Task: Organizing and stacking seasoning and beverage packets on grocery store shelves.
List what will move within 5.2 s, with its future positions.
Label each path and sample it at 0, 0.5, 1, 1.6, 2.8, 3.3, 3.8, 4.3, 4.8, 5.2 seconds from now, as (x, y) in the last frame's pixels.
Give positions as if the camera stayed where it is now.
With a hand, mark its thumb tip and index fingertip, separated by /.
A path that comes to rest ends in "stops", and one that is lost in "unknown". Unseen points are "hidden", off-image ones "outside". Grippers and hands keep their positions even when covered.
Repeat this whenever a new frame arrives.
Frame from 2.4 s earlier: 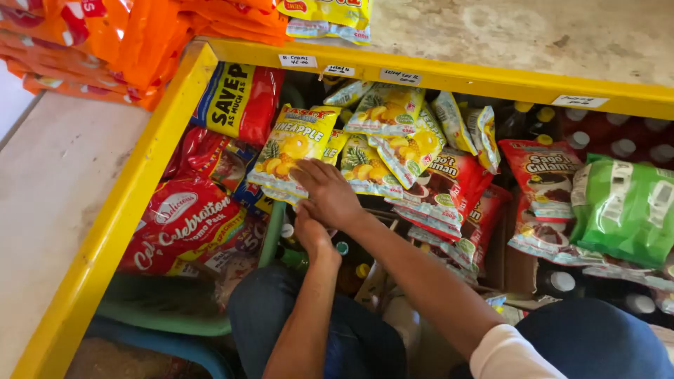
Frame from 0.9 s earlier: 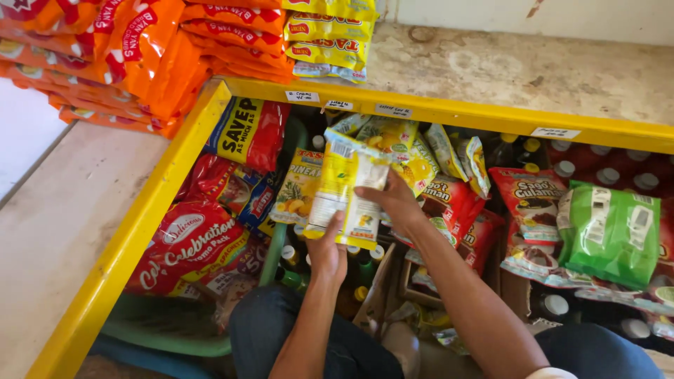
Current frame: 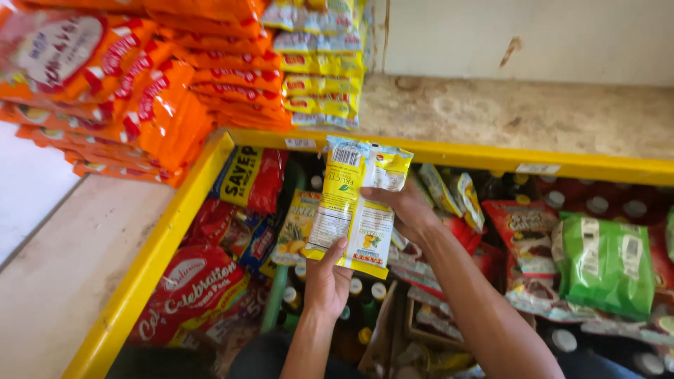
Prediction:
yellow pineapple drink packet: (358, 206) (338, 97) outside outside outside outside stops
yellow pineapple drink packet: (297, 227) (297, 227) (297, 227) (297, 227) (297, 227) (297, 227) (309, 222) (310, 229) (338, 229) (353, 233)
left hand: (343, 242)/(336, 220) (326, 153)/(327, 127) outside outside outside (301, 75)/(307, 75) (322, 244)/(322, 244) (311, 249)/(304, 249) (333, 258)/(313, 242) (338, 250)/(333, 242)
right hand: (363, 194)/(360, 173) (352, 70)/(349, 58) outside outside (321, 16)/outside (340, 84)/(343, 48) (337, 223)/(335, 204) (351, 244)/(347, 241) (360, 216)/(347, 217) (372, 216)/(363, 210)

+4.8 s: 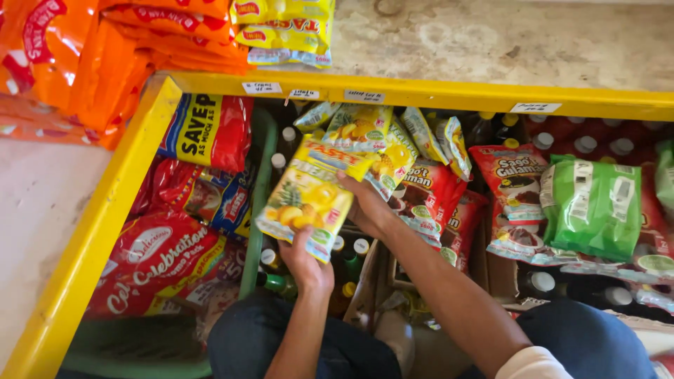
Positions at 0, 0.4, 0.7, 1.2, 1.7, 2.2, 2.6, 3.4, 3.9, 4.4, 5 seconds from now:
yellow pineapple drink packet: (313, 196) (331, 201) (331, 201) (362, 142) outside outside outside (367, 18) stops
yellow pineapple drink packet: (316, 116) (316, 116) (316, 116) (316, 116) (316, 116) (316, 116) (316, 116) (316, 116) (316, 116) (307, 120) (306, 166)
left hand: (310, 226)/(285, 206) (315, 218)/(309, 204) (309, 221)/(307, 200) (323, 159)/(319, 136) (384, 14)/outside (364, 31)/(365, 21) (346, 30)/(350, 29) (313, 58)/(323, 48) (318, 174)/(322, 169) (299, 169)/(311, 162) (284, 162)/(312, 151)
right hand: (339, 173)/(324, 172) (354, 173)/(343, 164) (354, 173)/(345, 163) (398, 118)/(383, 107) outside outside outside (421, 38)/(422, 13) (337, 146)/(322, 119) (325, 124)/(314, 109) (333, 211)/(315, 196)

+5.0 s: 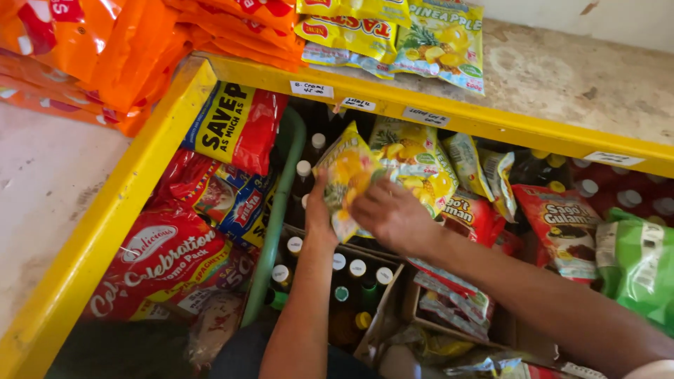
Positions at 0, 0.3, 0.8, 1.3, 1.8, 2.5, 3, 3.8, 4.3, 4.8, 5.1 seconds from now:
yellow pineapple drink packet: (348, 177) (366, 186) (430, 192) (439, 210) (467, 209) (578, 137) outside (466, 3) (458, 12) (467, 19) outside
left hand: (322, 169)/(349, 163) (347, 180)/(351, 169) (407, 207)/(398, 185) (418, 229)/(414, 215) (429, 224)/(427, 206) (411, 161)/(450, 149) (421, 47)/(415, 36) (421, 53)/(431, 56) (418, 56)/(432, 64) (425, 62)/(438, 66) (413, 81)/(422, 88)
right hand: (370, 225)/(355, 208) (402, 195)/(398, 185) (424, 201)/(412, 183) (434, 184)/(422, 179) (442, 187)/(431, 167) (516, 80)/(492, 75) outside (427, 13)/outside (434, 9)/outside outside (488, 13)/outside

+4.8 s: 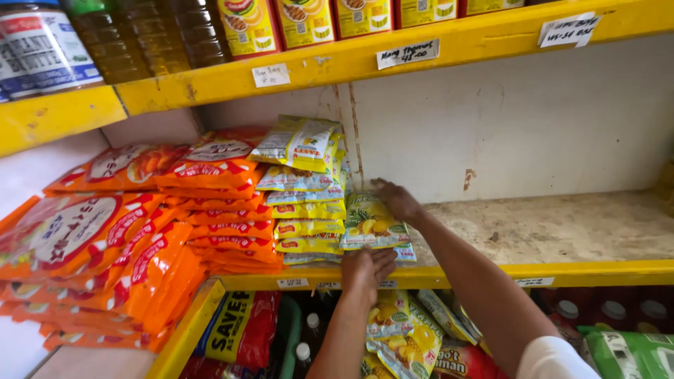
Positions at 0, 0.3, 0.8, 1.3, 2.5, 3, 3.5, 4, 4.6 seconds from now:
yellow pineapple drink packet: (374, 221) (370, 218) (361, 232) stops
yellow pineapple drink packet: (389, 314) (389, 314) (389, 314) (389, 314) (376, 337) (386, 349) (398, 355) (401, 355) (391, 342)
left hand: (367, 244)/(378, 244) (358, 260)/(368, 261) (362, 364)/(374, 362) outside outside outside outside outside/(395, 374) (385, 369)/(380, 335)
right hand: (379, 192)/(371, 185) (388, 214)/(382, 205) (401, 332)/(391, 322) (407, 336)/(401, 317) (419, 368)/(416, 367) (416, 339)/(411, 341) (412, 342)/(403, 336) (406, 343)/(401, 323) (403, 312)/(394, 286)

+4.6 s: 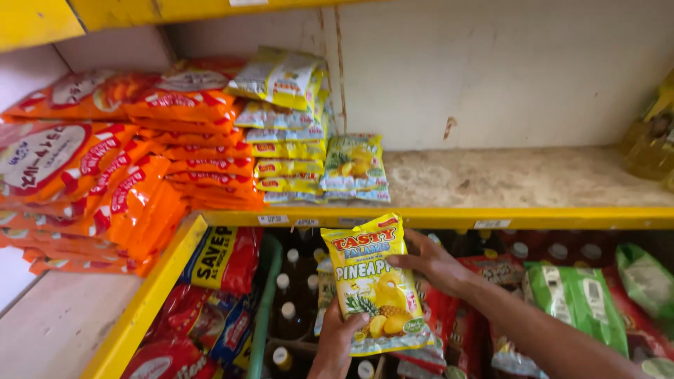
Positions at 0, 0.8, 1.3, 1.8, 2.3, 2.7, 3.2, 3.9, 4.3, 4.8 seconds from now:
yellow pineapple drink packet: (377, 285) (354, 157) (349, 145) (347, 148) (352, 148) (348, 149) (348, 177) stops
yellow pineapple drink packet: (368, 274) (368, 274) (368, 274) (368, 274) (368, 274) (368, 274) (368, 274) (363, 270) (357, 278) (370, 318)
left hand: (367, 316)/(363, 284) (331, 173)/(333, 165) (327, 164)/(336, 167) (328, 168)/(335, 167) (331, 174)/(338, 176) (307, 243)/(320, 239) (342, 302)/(349, 303) (355, 321)/(361, 323) (336, 310)/(354, 311) (353, 330)/(358, 316)
right hand: (389, 261)/(380, 237) (375, 142)/(376, 137) (372, 138)/(380, 128) (349, 149)/(349, 129) (346, 157)/(336, 145) (349, 132)/(351, 131) (361, 233)/(353, 221) (362, 319)/(356, 292) (370, 324)/(364, 310) (383, 277)/(388, 263)

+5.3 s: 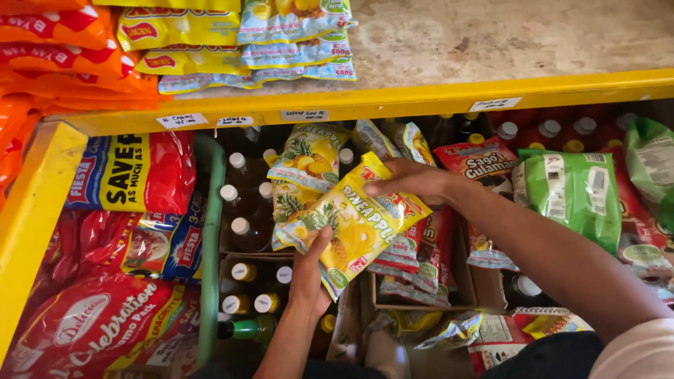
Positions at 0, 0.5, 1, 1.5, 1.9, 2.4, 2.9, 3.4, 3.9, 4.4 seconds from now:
yellow pineapple drink packet: (351, 223) (347, 218) (343, 209) (317, 152) (292, 28) outside outside outside outside outside
left hand: (327, 231)/(326, 211) (325, 232)/(314, 206) (314, 223)/(314, 202) (296, 192)/(292, 155) (280, 88)/(274, 46) outside outside outside outside/(304, 2) (238, 29)/(255, 54)
right hand: (367, 193)/(358, 191) (373, 199)/(359, 187) (373, 189)/(365, 182) (367, 105)/(351, 91) outside outside outside outside outside outside

